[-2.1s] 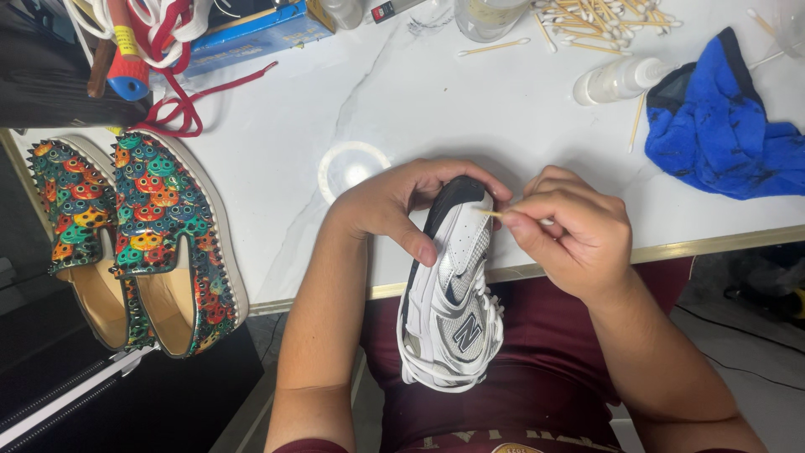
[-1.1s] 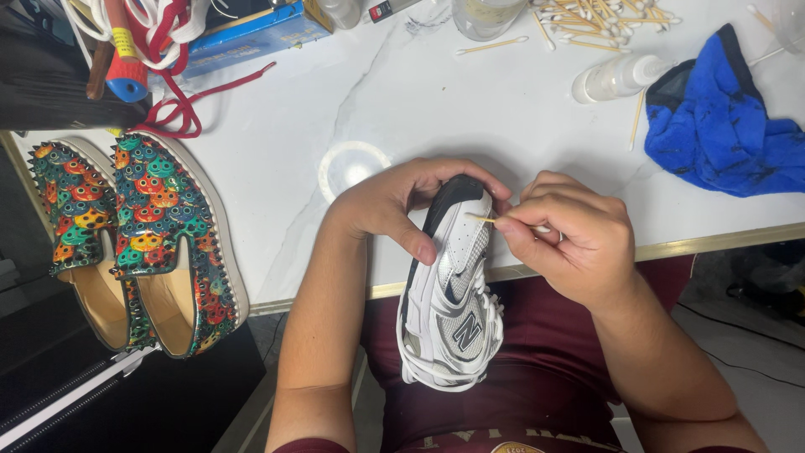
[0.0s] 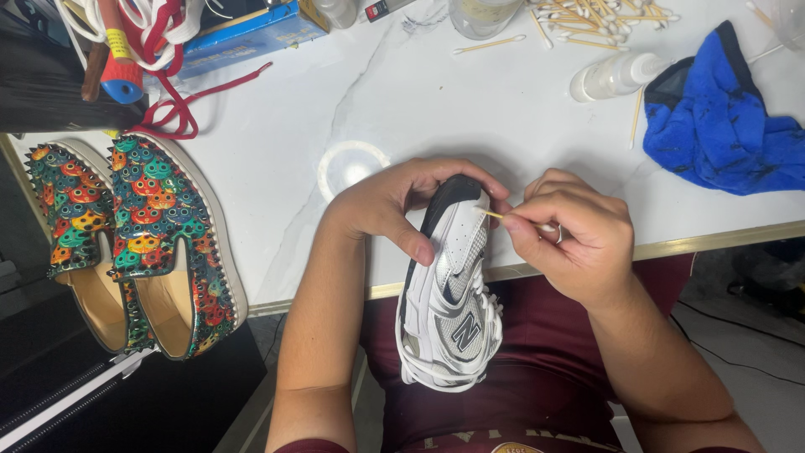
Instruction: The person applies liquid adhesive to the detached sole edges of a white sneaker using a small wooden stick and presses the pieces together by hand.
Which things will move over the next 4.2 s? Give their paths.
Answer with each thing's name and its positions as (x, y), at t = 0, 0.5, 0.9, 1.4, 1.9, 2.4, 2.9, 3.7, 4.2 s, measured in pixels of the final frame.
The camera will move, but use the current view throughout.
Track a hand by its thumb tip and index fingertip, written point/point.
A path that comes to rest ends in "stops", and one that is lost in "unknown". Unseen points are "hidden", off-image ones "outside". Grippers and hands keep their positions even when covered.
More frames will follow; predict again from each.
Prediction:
wooden cotton swab: (501, 216) (502, 214) (490, 239) (498, 238) (504, 238) (566, 132) (560, 87) hidden hidden
wooden cotton swab: (489, 44) (489, 44) (489, 44) (489, 44) (489, 44) (489, 44) (489, 44) (493, 63) (480, 81)
small clear dropper bottle: (613, 77) (613, 77) (613, 77) (613, 77) (613, 77) (613, 77) (613, 77) (613, 77) (580, 104)
left hand: (428, 271)/(497, 196) (424, 273)/(493, 202) (402, 272)/(504, 199) (426, 274)/(509, 192) (438, 265)/(511, 185) (482, 172)/(495, 169) (477, 65)/(470, 33) (479, 73)/(470, 62) (464, 86)/(469, 79)
right hand: (501, 220)/(514, 220) (509, 216)/(513, 217) (493, 240)/(501, 241) (498, 244)/(509, 244) (504, 243)/(516, 244) (568, 141)/(567, 139) (562, 104)/(573, 95) (691, 82)/outside (551, 122)/(585, 78)

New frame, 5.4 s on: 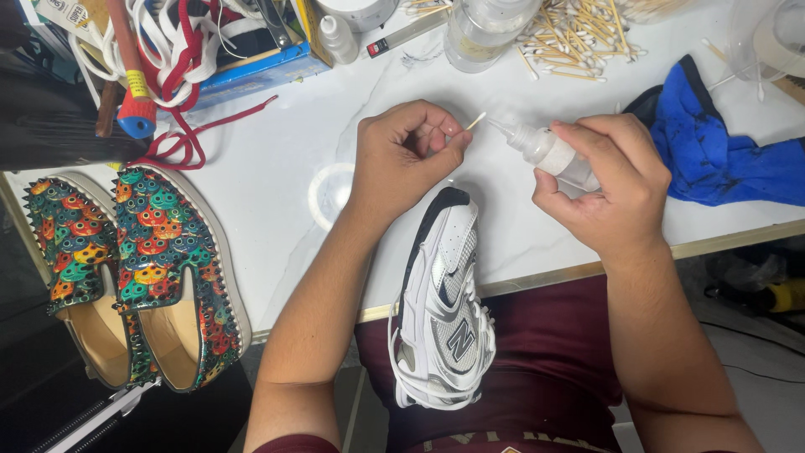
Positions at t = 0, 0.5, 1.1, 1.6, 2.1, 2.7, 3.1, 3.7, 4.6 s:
white New Balance sneaker: (441, 302) (441, 302) (441, 302) (441, 302) (441, 302) (439, 362) (437, 388) (428, 342) (439, 350)
wooden cotton swab: (467, 130) (467, 130) (470, 139) (324, 233) (362, 269) (512, 243) (521, 287) (627, 294) (485, 242)
small clear dropper bottle: (553, 154) (550, 151) (560, 161) (479, 184) (667, 179) stops
left hand: (466, 139)/(453, 136) (466, 141)/(454, 137) (467, 151)/(457, 145) (320, 234)/(322, 231) (365, 273)/(361, 263) (439, 349)/(471, 244) (423, 432)/(502, 280) outside/(273, 264) (436, 346)/(449, 232)
right hand: (546, 166)/(557, 128) (545, 164)/(556, 124) (548, 172)/(565, 133) (449, 183)/(468, 145) (390, 290)/(394, 269) (513, 263)/(514, 239) (536, 305)/(530, 289) (638, 321)/(649, 288) (504, 257)/(490, 249)

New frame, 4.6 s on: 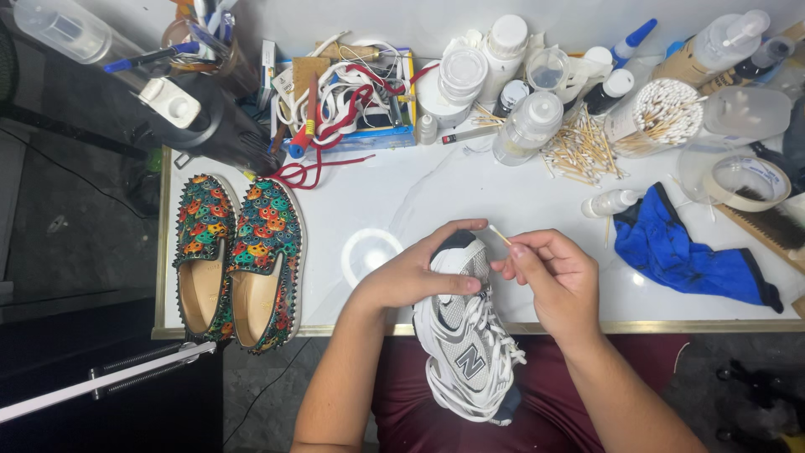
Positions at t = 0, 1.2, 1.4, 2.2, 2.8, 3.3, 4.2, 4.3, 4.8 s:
white New Balance sneaker: (465, 330) (476, 309) stops
wooden cotton swab: (507, 242) (504, 263) (505, 264) (497, 246) (485, 256) (489, 255) (500, 269) stops
left hand: (473, 288)/(486, 226) (476, 296)/(484, 213) (475, 297)/(486, 214) (468, 311)/(490, 218) unknown
right hand: (519, 249)/(510, 246) (508, 262)/(506, 255) (507, 263)/(506, 254) (508, 245)/(503, 237) (492, 254)/(493, 245) (496, 251)/(496, 245) (505, 268)/(507, 258) (511, 261)/(511, 252) (507, 264)/(509, 258)

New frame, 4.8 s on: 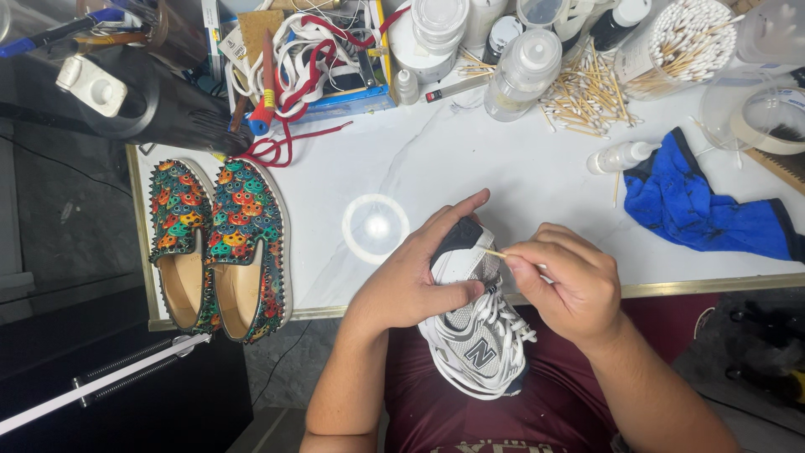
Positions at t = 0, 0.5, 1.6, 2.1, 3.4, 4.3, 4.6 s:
wooden cotton swab: (506, 255) (501, 264) (491, 256) (492, 260) (490, 188) stops
small clear dropper bottle: (619, 157) (619, 157) (619, 157) (619, 157) (619, 157) (583, 192) (582, 191)
left hand: (472, 295)/(485, 194) (472, 295)/(482, 195) (482, 295)/(490, 200) (483, 293)/(491, 200) (472, 198)/(469, 198) (474, 200)/(470, 205) (475, 202)/(468, 205)
right hand: (509, 254)/(511, 248) (503, 264)/(507, 258) (504, 256)/(508, 244) (501, 259)/(508, 250) (599, 186)/(672, 153) (559, 210)/(594, 172) (560, 209)/(590, 173)

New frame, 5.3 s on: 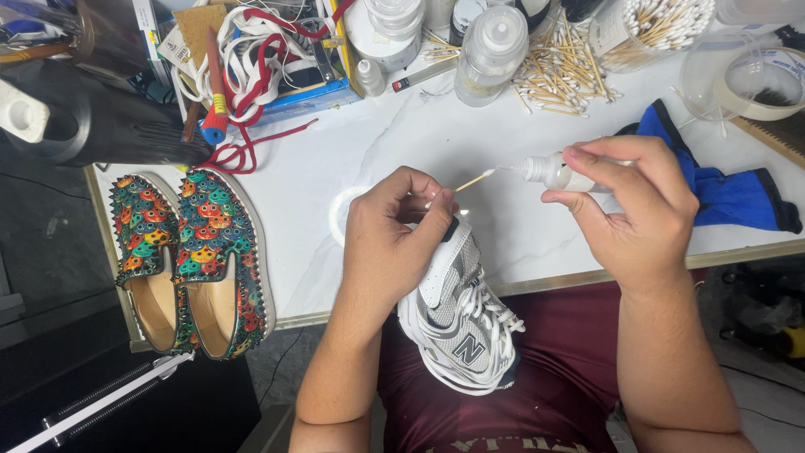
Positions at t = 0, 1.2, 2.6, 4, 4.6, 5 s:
white New Balance sneaker: (458, 313) (458, 313) (458, 313) (471, 303) stops
wooden cotton swab: (463, 186) (463, 186) (469, 182) (508, 239) (499, 244) (500, 236)
small clear dropper bottle: (563, 174) (558, 176) (562, 130) stops
left hand: (447, 195)/(443, 201) (448, 194)/(442, 202) (449, 193)/(445, 197) (460, 267)/(475, 206) (455, 255)/(476, 205) (456, 255)/(475, 205)
right hand: (542, 190)/(572, 155) (534, 192)/(570, 156) (557, 167)/(582, 149) (517, 239)/(515, 222) (520, 240)/(512, 228) (517, 232)/(513, 223)

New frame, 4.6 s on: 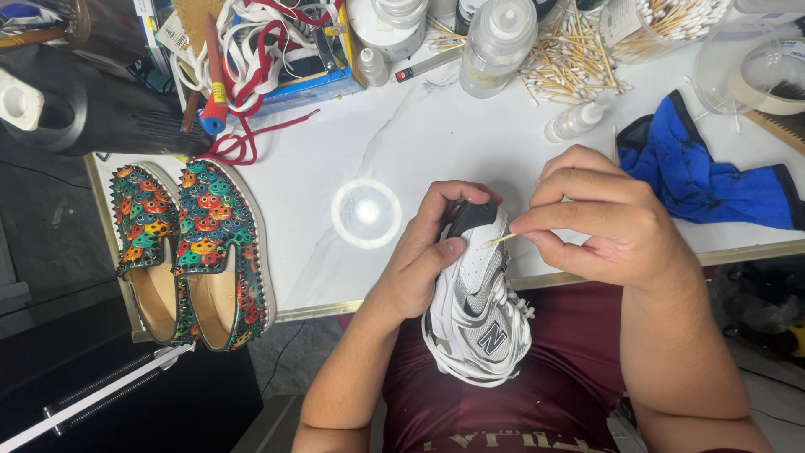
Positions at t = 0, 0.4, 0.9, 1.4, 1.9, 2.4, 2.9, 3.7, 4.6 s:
wooden cotton swab: (506, 238) (507, 230) (515, 238) (520, 253) (520, 254) (511, 255) (508, 259) (506, 244) (511, 254)
left hand: (460, 248)/(483, 198) (461, 248)/(482, 198) (464, 245)/(480, 195) (470, 245)/(482, 197) (469, 247)/(482, 197) (468, 247)/(482, 198) (467, 249)/(480, 197) (451, 259)/(476, 214) (424, 271)/(466, 237)
right hand: (527, 234)/(520, 221) (524, 226)/(521, 216) (514, 246)/(517, 228) (515, 253)/(519, 239) (514, 252)/(518, 238) (512, 253)/(515, 241) (507, 255)/(514, 247) (509, 242)/(514, 230) (515, 251)/(522, 237)

